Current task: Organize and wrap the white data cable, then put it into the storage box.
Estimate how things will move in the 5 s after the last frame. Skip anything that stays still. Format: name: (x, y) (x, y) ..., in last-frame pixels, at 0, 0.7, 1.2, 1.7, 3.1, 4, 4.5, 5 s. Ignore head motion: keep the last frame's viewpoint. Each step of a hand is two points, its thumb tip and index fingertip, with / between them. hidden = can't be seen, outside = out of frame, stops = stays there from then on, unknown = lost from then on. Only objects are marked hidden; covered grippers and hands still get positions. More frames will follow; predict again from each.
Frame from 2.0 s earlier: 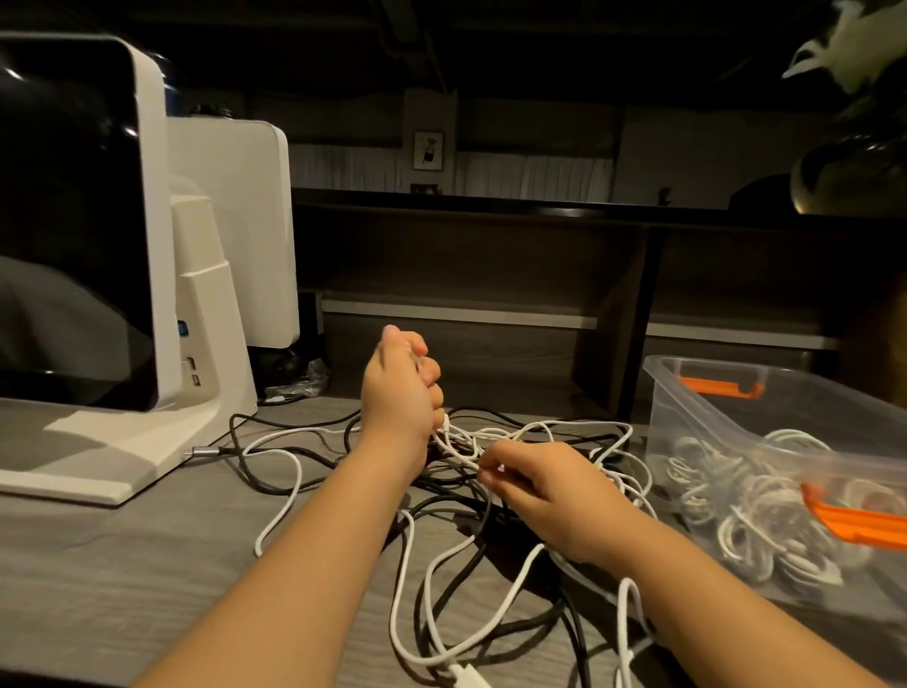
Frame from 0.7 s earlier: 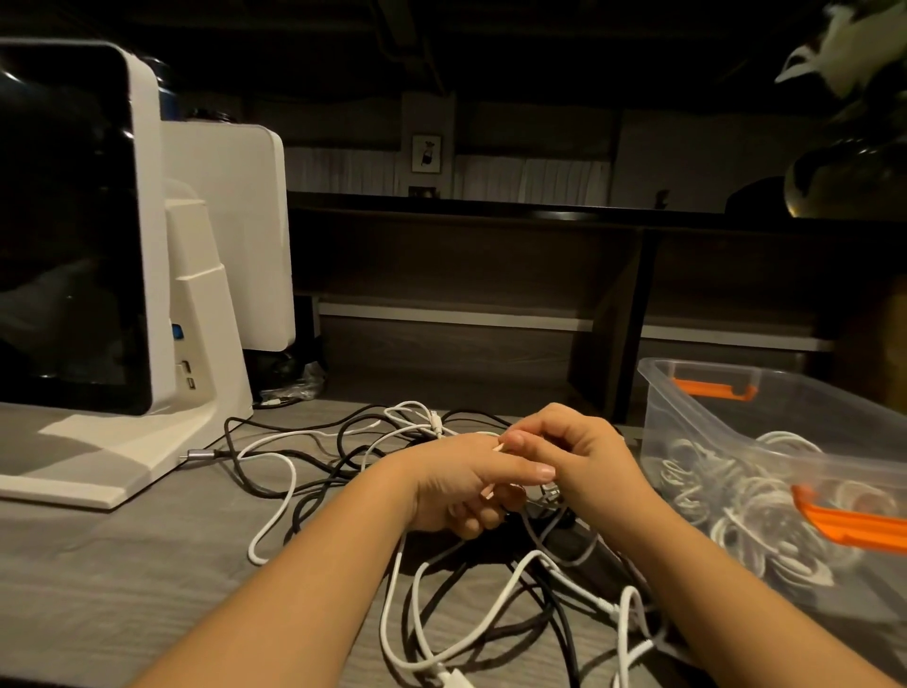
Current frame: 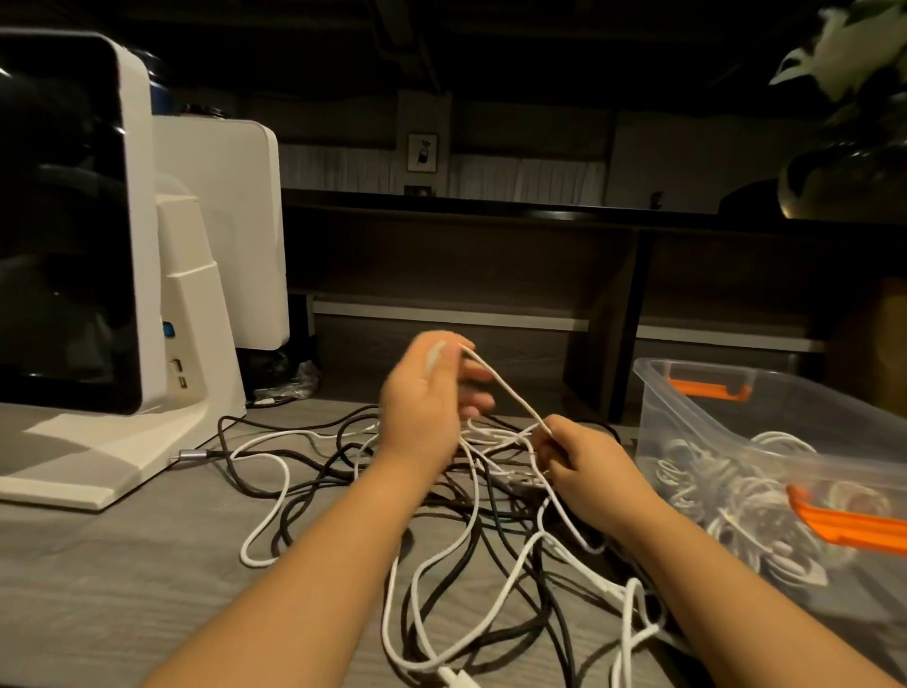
white data cable: (482, 369) (406, 378) (426, 390) (430, 431) (509, 421) (467, 380) (457, 407) (466, 429)
left hand: (445, 340)/(471, 348) (374, 333)/(400, 332) (401, 342)/(423, 334) (381, 338)/(413, 349) (516, 403)/(522, 434) (441, 348)/(475, 367) (417, 353)/(455, 359) (432, 343)/(459, 374)
right hand: (544, 450)/(532, 453) (536, 451)/(519, 398) (465, 463)/(456, 480) (475, 478)/(450, 470) (532, 453)/(520, 450) (514, 410)/(496, 422) (490, 433)/(478, 461) (495, 432)/(479, 441)

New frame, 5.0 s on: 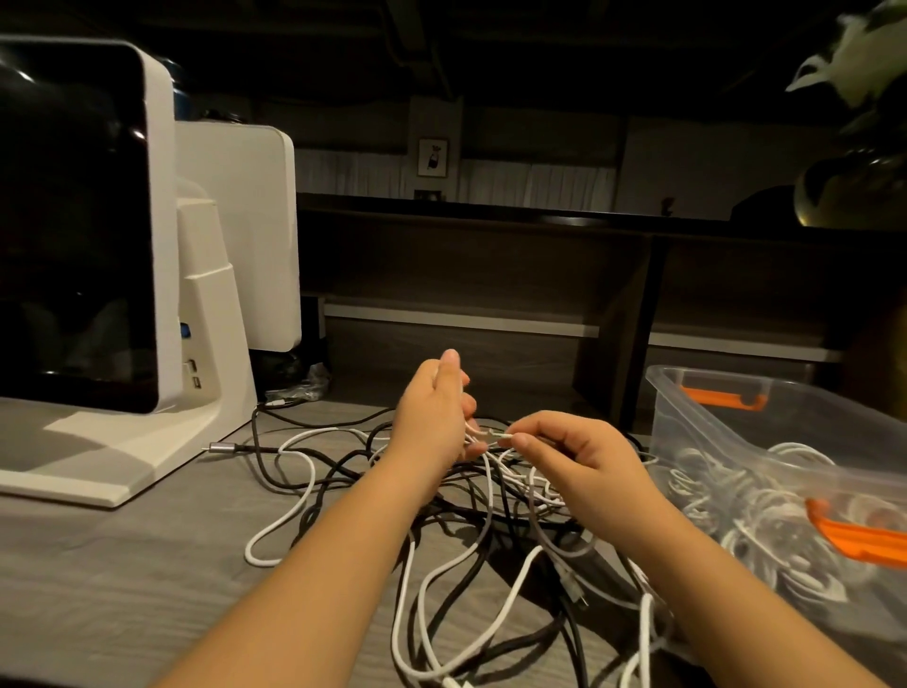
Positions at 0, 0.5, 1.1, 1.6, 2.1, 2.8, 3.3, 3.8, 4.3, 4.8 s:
white data cable: (479, 433) (502, 499) (511, 469) (536, 453) (529, 422) (506, 421) (564, 463) (550, 437) (542, 424) (488, 400)
left hand: (446, 347)/(472, 378) (555, 408)/(550, 486) (561, 409)/(568, 471) (531, 450)/(528, 483) (531, 411)/(535, 428) (505, 417)/(510, 444) (562, 464)/(552, 487) (551, 420)/(568, 420) (545, 410)/(564, 422) (484, 387)/(503, 396)
right hand: (508, 437)/(493, 445) (524, 440)/(511, 457) (527, 429)/(520, 463) (543, 420)/(545, 433) (535, 434)/(538, 461) (516, 440)/(508, 447) (535, 427)/(539, 433) (544, 419)/(544, 437) (535, 419)/(539, 442) (538, 411)/(538, 427)

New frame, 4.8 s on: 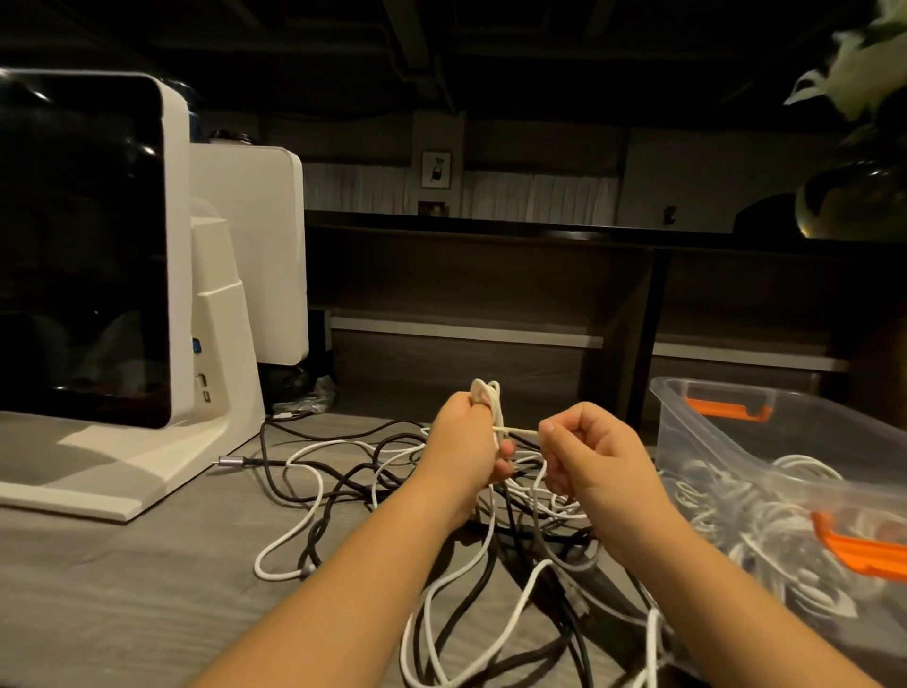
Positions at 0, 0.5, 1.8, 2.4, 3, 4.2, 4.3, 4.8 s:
white data cable: (490, 414) (512, 426) (532, 427) (551, 461) (613, 401) hidden hidden hidden
left hand: (487, 401)/(506, 410) (513, 421)/(518, 427) (525, 419)/(551, 419) (548, 441)/(553, 444) (620, 407)/(627, 386) (555, 412)/(575, 407) (532, 416)/(554, 417) (536, 453)/(535, 481)
right hand: (540, 425)/(540, 441) (517, 451)/(506, 444) (528, 440)/(523, 443) (544, 453)/(534, 429) (619, 393)/(614, 384) (569, 413)/(554, 417) (565, 423)/(549, 425) (552, 532)/(525, 536)

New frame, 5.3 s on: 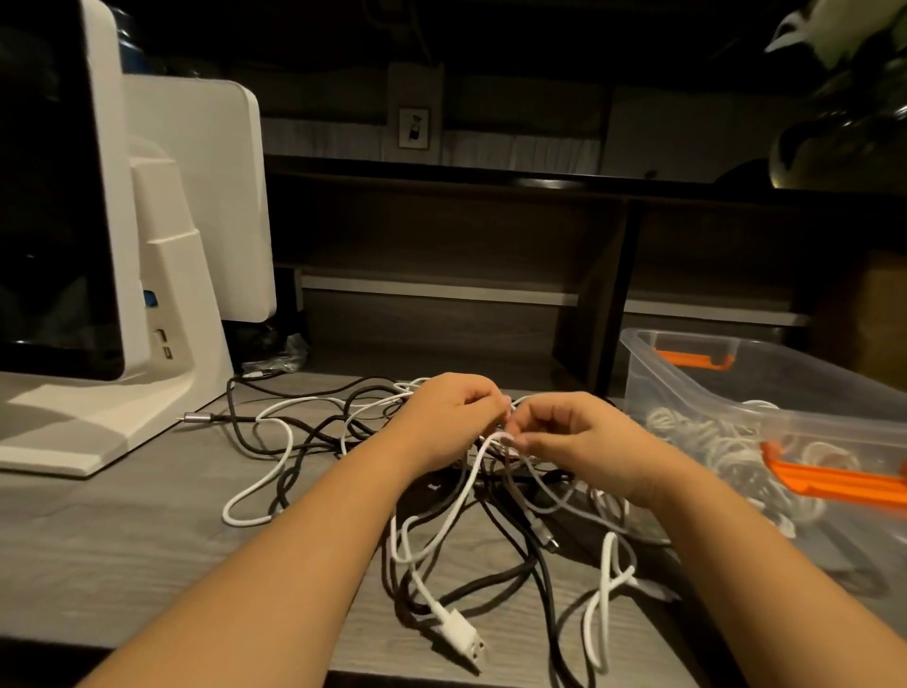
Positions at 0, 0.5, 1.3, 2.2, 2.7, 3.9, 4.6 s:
grayish-white data cable: (546, 508) (546, 508) (526, 468) (502, 350) (496, 346) (423, 357) (418, 372)
left hand: (510, 395)/(513, 425) (527, 481)/(498, 491) (525, 475)/(501, 486) (474, 305)/(484, 341) (457, 314)/(492, 346) (371, 290)/(421, 312) (338, 293)/(380, 297)
right hand: (510, 442)/(501, 450) (537, 447)/(525, 465) (537, 449)/(494, 452) (517, 409)/(502, 398) (494, 388)/(485, 372) (447, 430)/(447, 413) (488, 414)/(473, 414)

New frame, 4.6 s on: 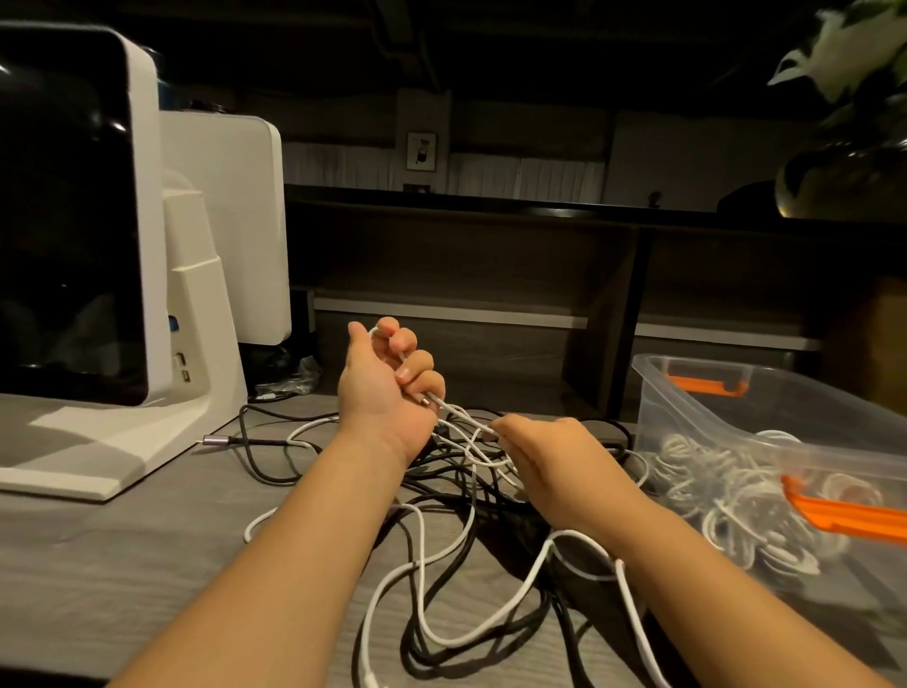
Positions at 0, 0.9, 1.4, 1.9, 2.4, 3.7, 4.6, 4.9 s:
grayish-white data cable: (432, 400) (512, 427) (499, 471) (520, 395) (442, 369) (457, 383) (428, 407) (440, 448)
left hand: (354, 321)/(397, 326) (516, 371)/(525, 453) (547, 449)/(526, 476) (510, 377)/(530, 401) (384, 321)/(424, 321) (412, 331)/(450, 328) (377, 333)/(402, 329) (380, 316)/(411, 327)
right hand: (502, 442)/(486, 442) (498, 429)/(507, 422) (513, 422)/(514, 438) (527, 431)/(521, 439) (516, 466)/(507, 389) (477, 439)/(469, 452) (466, 460)/(457, 476) (467, 486)/(452, 488)

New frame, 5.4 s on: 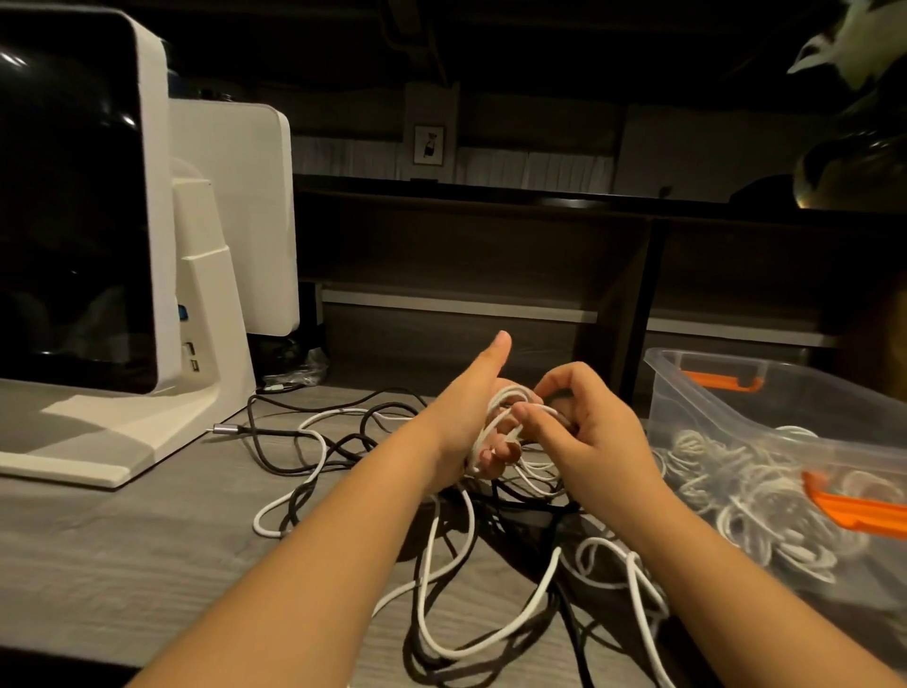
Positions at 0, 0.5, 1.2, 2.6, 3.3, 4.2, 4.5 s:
grayish-white data cable: (499, 417) (505, 436) (513, 472) (444, 334) (459, 350) (410, 363) (409, 359)
left hand: (510, 332)/(545, 427) (527, 357)/(560, 439) (577, 407)/(547, 469) (408, 297)/(451, 315) (433, 312)/(475, 327) (361, 318)/(401, 317) (371, 310)/(394, 307)
right hand: (517, 405)/(529, 399) (518, 407)/(517, 425) (523, 406)/(521, 435) (538, 409)/(524, 392) (559, 368)/(538, 378) (551, 385)/(545, 409) (499, 446)/(487, 454)

